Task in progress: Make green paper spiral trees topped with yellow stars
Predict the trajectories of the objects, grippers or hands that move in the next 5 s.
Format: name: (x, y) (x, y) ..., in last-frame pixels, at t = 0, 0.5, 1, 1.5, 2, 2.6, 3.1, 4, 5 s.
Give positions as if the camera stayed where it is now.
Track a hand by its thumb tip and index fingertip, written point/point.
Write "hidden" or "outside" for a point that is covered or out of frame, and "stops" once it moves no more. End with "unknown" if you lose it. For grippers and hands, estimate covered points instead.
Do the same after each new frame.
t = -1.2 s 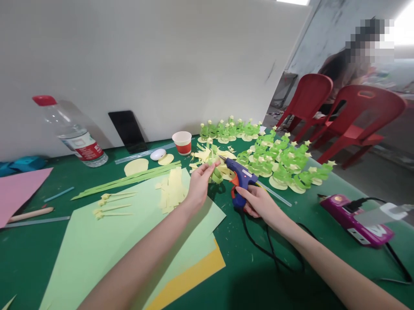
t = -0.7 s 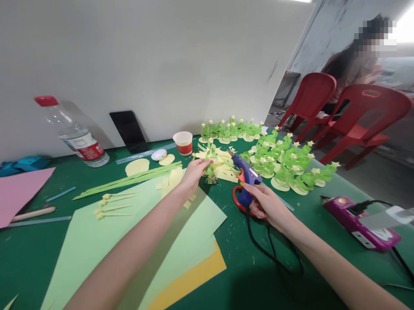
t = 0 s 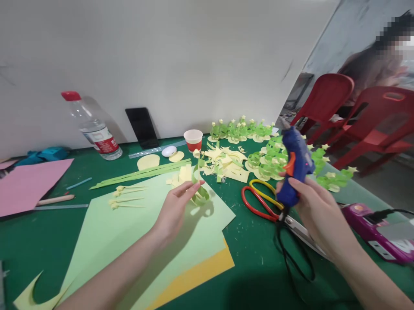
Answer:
blue hot glue gun: (296, 160) (265, 188) (276, 197) (308, 206) (273, 192) (263, 196) (264, 197) (263, 199) (268, 188)
green paper spiral tree with yellow star: (199, 187) (200, 202) (197, 205) (198, 212) (206, 223) (208, 222) (207, 223) (206, 222) (205, 219)
left hand: (201, 183)/(204, 184) (201, 196)/(205, 198) (199, 199)/(202, 203) (199, 205)/(204, 208) (209, 213)/(213, 217) (211, 219)/(214, 225) (212, 221)/(212, 224) (211, 220)/(212, 223) (209, 214)/(211, 224)
right hand: (287, 178)/(285, 179) (262, 201)/(258, 203) (275, 213)/(276, 217) (306, 221)/(307, 226) (262, 218)/(271, 210) (251, 220)/(261, 222) (256, 223)/(266, 228) (255, 219)/(266, 227) (259, 204)/(273, 205)

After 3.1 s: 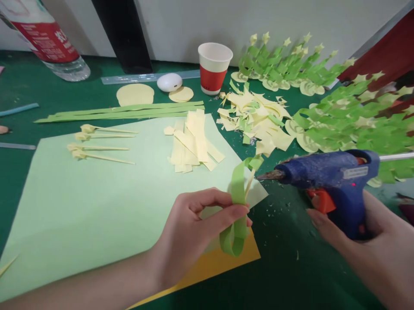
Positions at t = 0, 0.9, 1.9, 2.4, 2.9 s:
blue hot glue gun: (333, 178) (336, 181) (322, 163) hidden hidden
left hand: (248, 208)/(254, 216) (246, 205)/(252, 213) (244, 195)/(248, 214) unknown
right hand: (308, 214)/(328, 225) (315, 211)/(334, 226) (302, 183)/(319, 186) unknown

